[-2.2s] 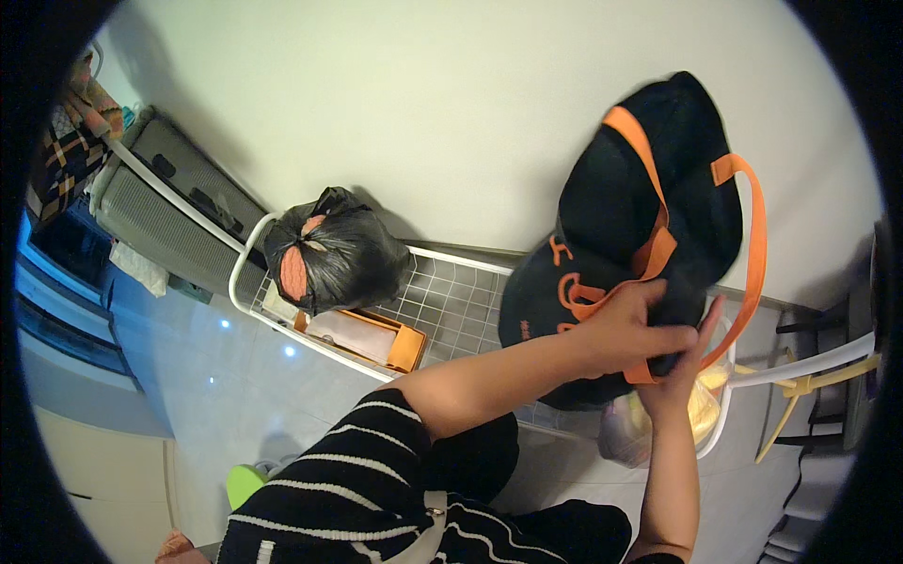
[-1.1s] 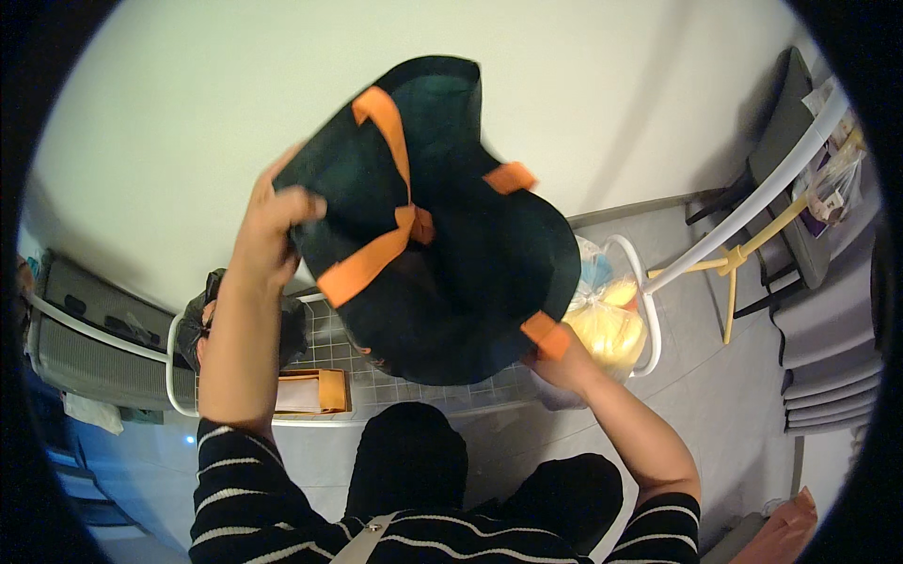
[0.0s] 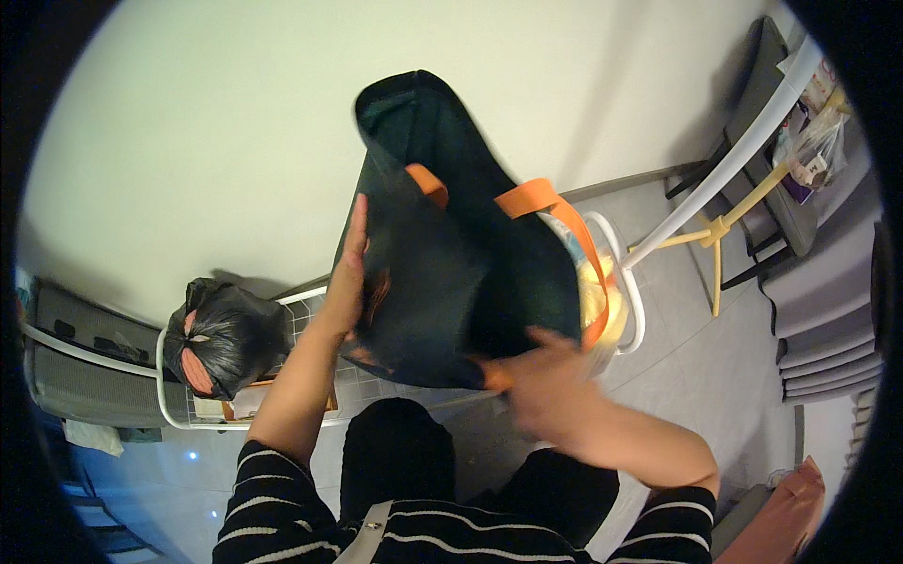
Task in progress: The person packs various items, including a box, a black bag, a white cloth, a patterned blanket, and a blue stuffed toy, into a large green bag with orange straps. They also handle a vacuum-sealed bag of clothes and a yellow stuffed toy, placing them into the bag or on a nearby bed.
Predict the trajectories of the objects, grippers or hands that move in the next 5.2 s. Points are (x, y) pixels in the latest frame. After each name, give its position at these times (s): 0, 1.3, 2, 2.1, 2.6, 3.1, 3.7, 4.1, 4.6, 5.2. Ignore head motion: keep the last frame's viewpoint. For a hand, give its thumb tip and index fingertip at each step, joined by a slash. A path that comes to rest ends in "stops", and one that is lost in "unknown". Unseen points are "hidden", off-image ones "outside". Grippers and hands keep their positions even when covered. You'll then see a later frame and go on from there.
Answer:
dark green tote bag with orange straps: (451, 261) (397, 309) (409, 286) (419, 279) (410, 307) (408, 291) (421, 294) (422, 251) (418, 249) (386, 240)
bundle of patterned, grey and pink clothes: hidden hidden hidden hidden hidden hidden hidden (529, 162) (739, 272) (716, 361)
left hand: (344, 251)/(362, 199) (350, 274)/(358, 261) (325, 254)/(325, 261) (336, 247)/(337, 254) (336, 276)/(338, 285) (321, 270)/(327, 276) (335, 274)/(366, 287) (265, 246)/(277, 257) (246, 194)/(272, 213) (234, 128)/(261, 144)
right hand: (510, 384)/(501, 371) (423, 315)/(432, 290) (455, 268)/(456, 266) (410, 287)/(405, 277) (430, 335)/(425, 320) (383, 308)/(375, 285) (399, 303)/(395, 281) (538, 176)/(556, 153) (791, 253)/(785, 232) (798, 344)/(787, 328)

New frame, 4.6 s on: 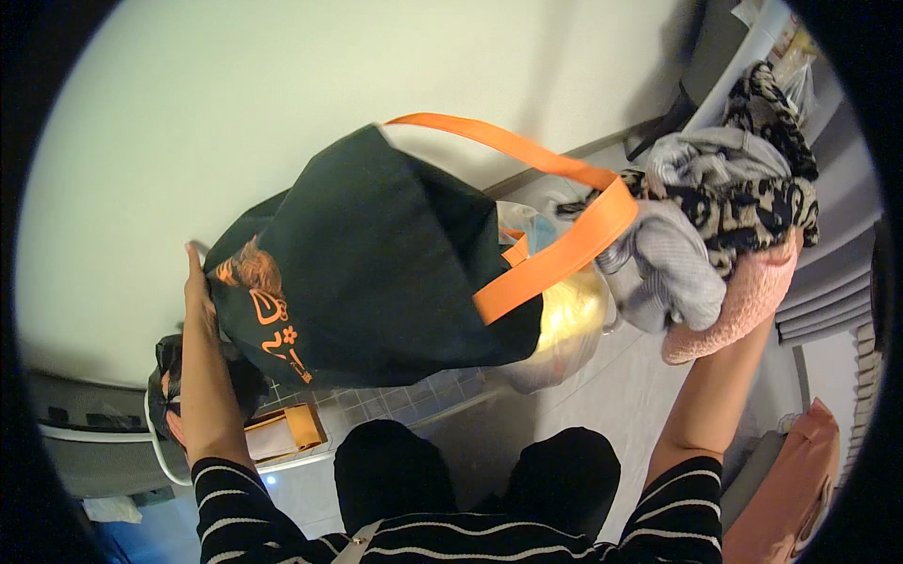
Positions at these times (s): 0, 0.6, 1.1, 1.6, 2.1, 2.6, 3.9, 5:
dark green tote bag with orange straps: (374, 268) (330, 269) outside (563, 110) (606, 231) (557, 141) (471, 81) (546, 12)
bundle of patterned, grey and pink clothes: (713, 233) (777, 293) (818, 271) (733, 477) (778, 385) stops
left hand: (195, 244)/(225, 259) (162, 185)/(192, 195) outside (518, 87)/(472, 76) (538, 193)/(566, 158) (510, 79)/(486, 77) (445, 39)/(442, 53) outside
right hand: (767, 202)/(757, 182) (791, 298)/(776, 283) (815, 317)/(806, 313) (758, 512)/(764, 528) (604, 279)/(615, 272) (642, 257)/(626, 272) (584, 73)/(592, 105) (717, 141)/(785, 174)

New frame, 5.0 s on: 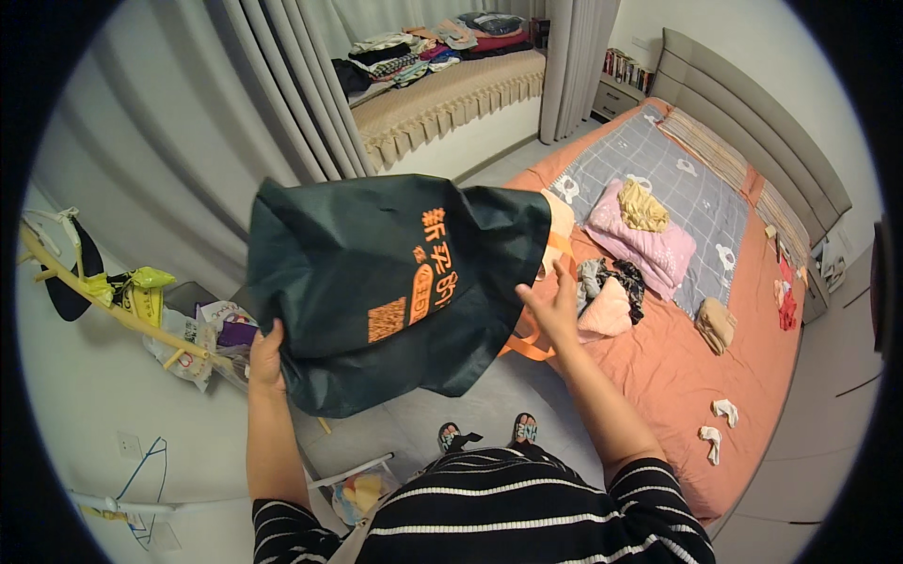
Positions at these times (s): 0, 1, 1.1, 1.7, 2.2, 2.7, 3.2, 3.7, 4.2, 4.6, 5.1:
dark green tote bag with orange straps: (395, 289) (434, 303) (436, 297) (498, 293) (517, 275) (429, 315) (372, 306) (417, 323) (504, 282) (504, 284) (441, 332)
left hand: (277, 317)/(289, 301) (362, 316)/(342, 268) (370, 347)/(341, 289) (378, 337)/(373, 310) (440, 309)/(451, 312) (386, 250)/(395, 271) (273, 249)/(294, 252) (291, 250)/(309, 261) (408, 314)/(418, 316) (453, 335)/(413, 253) (361, 331)/(366, 323)
right hand: (532, 284)/(555, 263) (491, 246)/(495, 242) (502, 234)/(503, 236) (578, 223)/(592, 240) (571, 209)/(579, 233) (442, 377)/(443, 321) (452, 359)/(457, 337) (510, 281)/(506, 282) (611, 250)/(599, 242) (488, 311)/(499, 304) (544, 332)/(506, 313)

